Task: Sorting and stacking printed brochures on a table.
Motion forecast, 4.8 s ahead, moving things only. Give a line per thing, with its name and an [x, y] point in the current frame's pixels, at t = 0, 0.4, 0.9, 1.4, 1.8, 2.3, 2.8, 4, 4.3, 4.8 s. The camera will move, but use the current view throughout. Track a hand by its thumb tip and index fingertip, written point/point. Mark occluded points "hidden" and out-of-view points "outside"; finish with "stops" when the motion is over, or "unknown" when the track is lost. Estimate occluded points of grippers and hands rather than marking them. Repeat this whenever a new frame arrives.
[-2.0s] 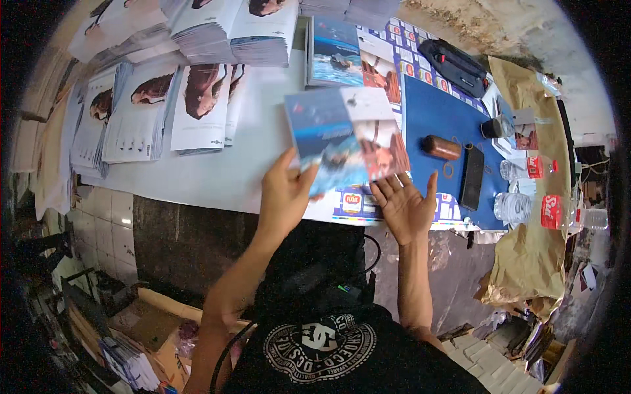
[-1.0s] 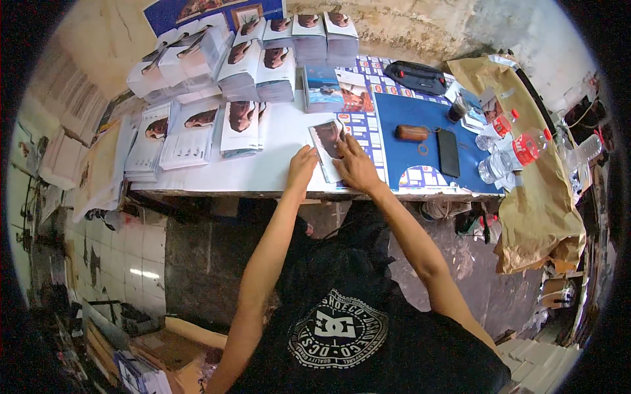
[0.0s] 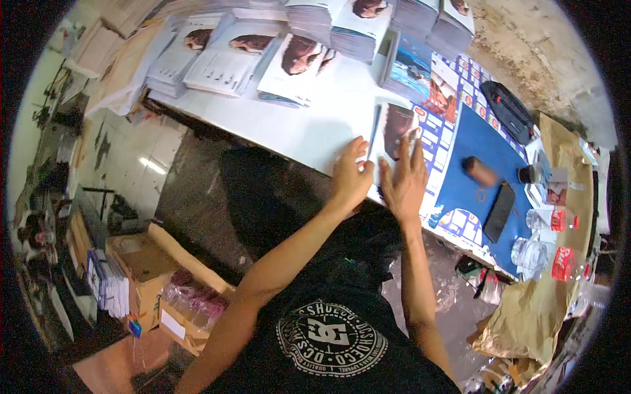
brown cylindrical pressing tool: [480, 171] [480, 171] [480, 171] [480, 171] [477, 172] [412, 114] [434, 195] [466, 182] stops
printed brochure: [393, 146] [386, 149] [387, 146] [386, 146] [388, 144] [389, 148] [387, 141] [306, 63] stops
printed brochure: [427, 77] [427, 77] [427, 77] [427, 77] [427, 77] [427, 77] [427, 77] [402, 143] [378, 158] [371, 148]
left hand: [368, 157]/[363, 133] [361, 156]/[359, 141] [360, 162]/[357, 142] [369, 164]/[380, 147] [368, 163]/[379, 147] [369, 163]/[378, 148] [389, 199]/[403, 172] [354, 170]/[365, 151] [335, 161]/[327, 140] [344, 153]/[342, 138]
right hand: [383, 158]/[406, 132] [379, 161]/[402, 135] [378, 163]/[400, 136] [382, 166]/[403, 140] [462, 163]/[476, 161] [392, 112]/[410, 104] [421, 191]/[434, 182] [459, 205]/[424, 178] [412, 168]/[409, 152] [367, 166]/[382, 136]

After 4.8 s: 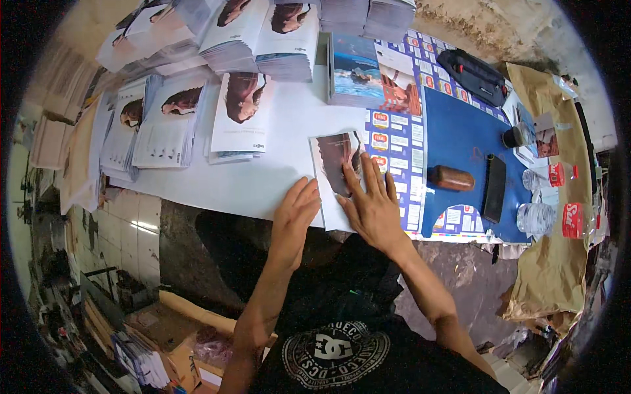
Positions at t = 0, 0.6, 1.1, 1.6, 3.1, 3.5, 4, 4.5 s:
brown cylindrical pressing tool: [452, 178] [452, 178] [452, 178] [370, 166] [444, 178] stops
printed brochure: [340, 179] [342, 179] [343, 179] [342, 177] [230, 110] stops
printed brochure: [377, 74] [377, 74] [377, 74] [377, 74] [377, 74] [367, 136] [336, 179] [332, 174]
left hand: [313, 196]/[308, 175] [318, 194]/[308, 169] [329, 201]/[331, 176] [332, 202]/[333, 178] [351, 114]/[340, 66] [330, 180]/[336, 158] [301, 195]/[298, 176] [305, 192]/[302, 173]

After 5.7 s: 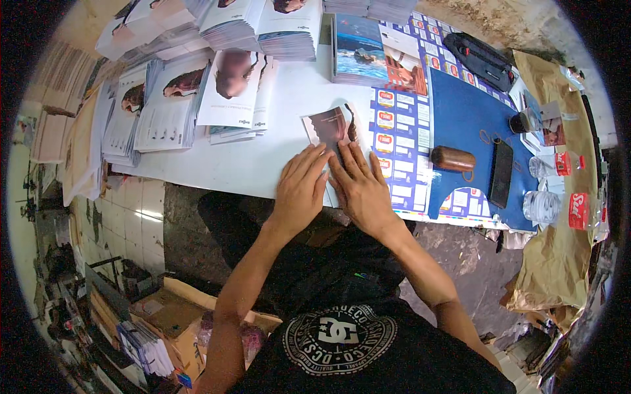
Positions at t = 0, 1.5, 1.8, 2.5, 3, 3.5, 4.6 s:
brown cylindrical pressing tool: [454, 159] [380, 183] [348, 103] [449, 164] [446, 161] [453, 165] [453, 165]
printed brochure: [336, 151] [340, 157] [343, 163] [345, 170] [217, 95] stops
printed brochure: [381, 53] [381, 53] [381, 53] [381, 53] [381, 53] [372, 114] [333, 150]
left hand: [324, 172]/[327, 147] [324, 176]/[326, 152] [325, 176]/[327, 152] [356, 224]/[371, 200] [299, 116]/[310, 71] [320, 161]/[331, 143] [301, 160]/[295, 143]
right hand: [336, 178]/[334, 151] [370, 189]/[374, 157] [334, 114]/[339, 90] [435, 164]/[447, 146] [426, 162]/[448, 143] [455, 184]/[413, 167] [346, 164]/[342, 138]

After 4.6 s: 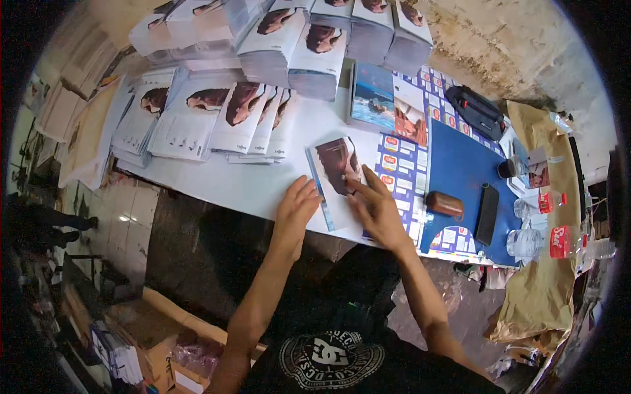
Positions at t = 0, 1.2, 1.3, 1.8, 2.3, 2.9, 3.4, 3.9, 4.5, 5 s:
brown cylindrical pressing tool: [445, 205] [445, 205] [445, 205] [443, 206] [348, 138] [417, 203] [344, 166] [446, 219] stops
printed brochure: [340, 185] [335, 185] [337, 184] [340, 185] [340, 191] [337, 184] [332, 202] [257, 143] [244, 113] [244, 113]
printed brochure: [391, 102] [391, 102] [391, 102] [391, 102] [391, 102] [391, 102] [391, 102] [391, 102] [391, 102] [371, 192]
left hand: [313, 190]/[307, 174] [327, 201]/[322, 174] [331, 206]/[331, 183] [332, 208]/[333, 188] [331, 209]/[332, 188] [368, 244]/[370, 212] [358, 257]/[355, 223] [236, 169]/[243, 156] [355, 120]/[365, 96] [333, 237]/[324, 208]
right hand: [351, 198]/[351, 175] [345, 204]/[345, 178] [345, 204]/[346, 178] [424, 208]/[445, 190] [332, 147]/[346, 125] [397, 211]/[408, 193] [333, 175]/[341, 155] [434, 217]/[444, 205] [425, 219]/[448, 202] [447, 196]/[410, 183]

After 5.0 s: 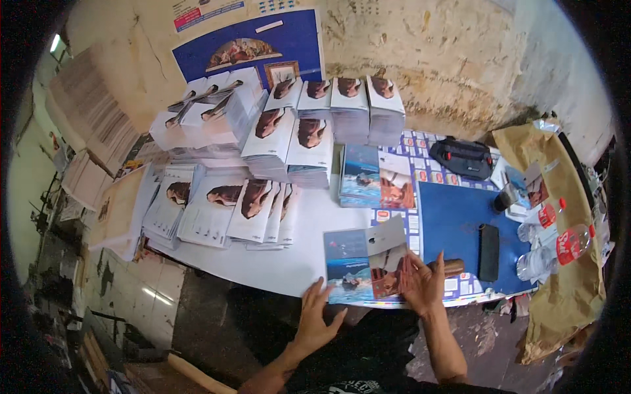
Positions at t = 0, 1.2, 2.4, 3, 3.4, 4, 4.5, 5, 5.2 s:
brown cylindrical pressing tool: [446, 267] [446, 267] [441, 267] [359, 227] [385, 308] [389, 237] [439, 255] [445, 251] [445, 251]
printed brochure: [368, 261] [347, 261] [345, 260] [348, 264] [343, 254] [338, 265] [264, 209] stops
printed brochure: [379, 177] [379, 177] [379, 177] [379, 177] [379, 177] [379, 177] [379, 177] [374, 201] [365, 263]
left hand: [338, 303]/[327, 280] [327, 281]/[325, 267] [336, 278]/[338, 260] [335, 278]/[337, 261] [360, 286]/[363, 264] [330, 296]/[331, 292] [277, 244]/[276, 226] [342, 226]/[344, 215] [328, 293]/[325, 271]
right hand: [438, 248]/[402, 245] [346, 277]/[353, 248] [426, 268]/[438, 248] [345, 234]/[353, 220] [373, 307]/[381, 294] [375, 242]/[385, 227] [425, 253]/[441, 237] [402, 288]/[404, 269] [436, 265]/[401, 258]

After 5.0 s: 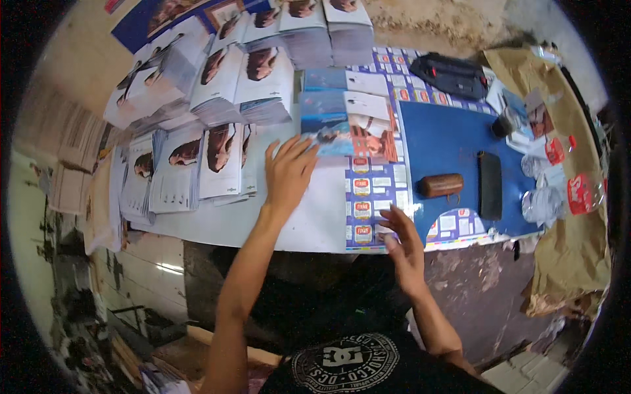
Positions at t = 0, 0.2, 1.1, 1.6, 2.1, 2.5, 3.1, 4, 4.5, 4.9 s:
brown cylindrical pressing tool: [440, 185] [440, 185] [440, 185] [440, 185] [440, 185] [425, 191] [340, 208] [414, 190] [412, 194] [420, 193]
printed brochure: [348, 126] [345, 201] [324, 207] [320, 207] [322, 204] [325, 207] [322, 205] [221, 171] [218, 160] [218, 160]
printed brochure: hidden [346, 99] [346, 99] [346, 99] [346, 99] [346, 99] [346, 99] [346, 99] [341, 100] [326, 177]
left hand: [313, 161]/[313, 147] [306, 242]/[299, 218] unknown
right hand: [391, 230]/[392, 205] [430, 199]/[387, 192] [325, 219]/[324, 192] unknown

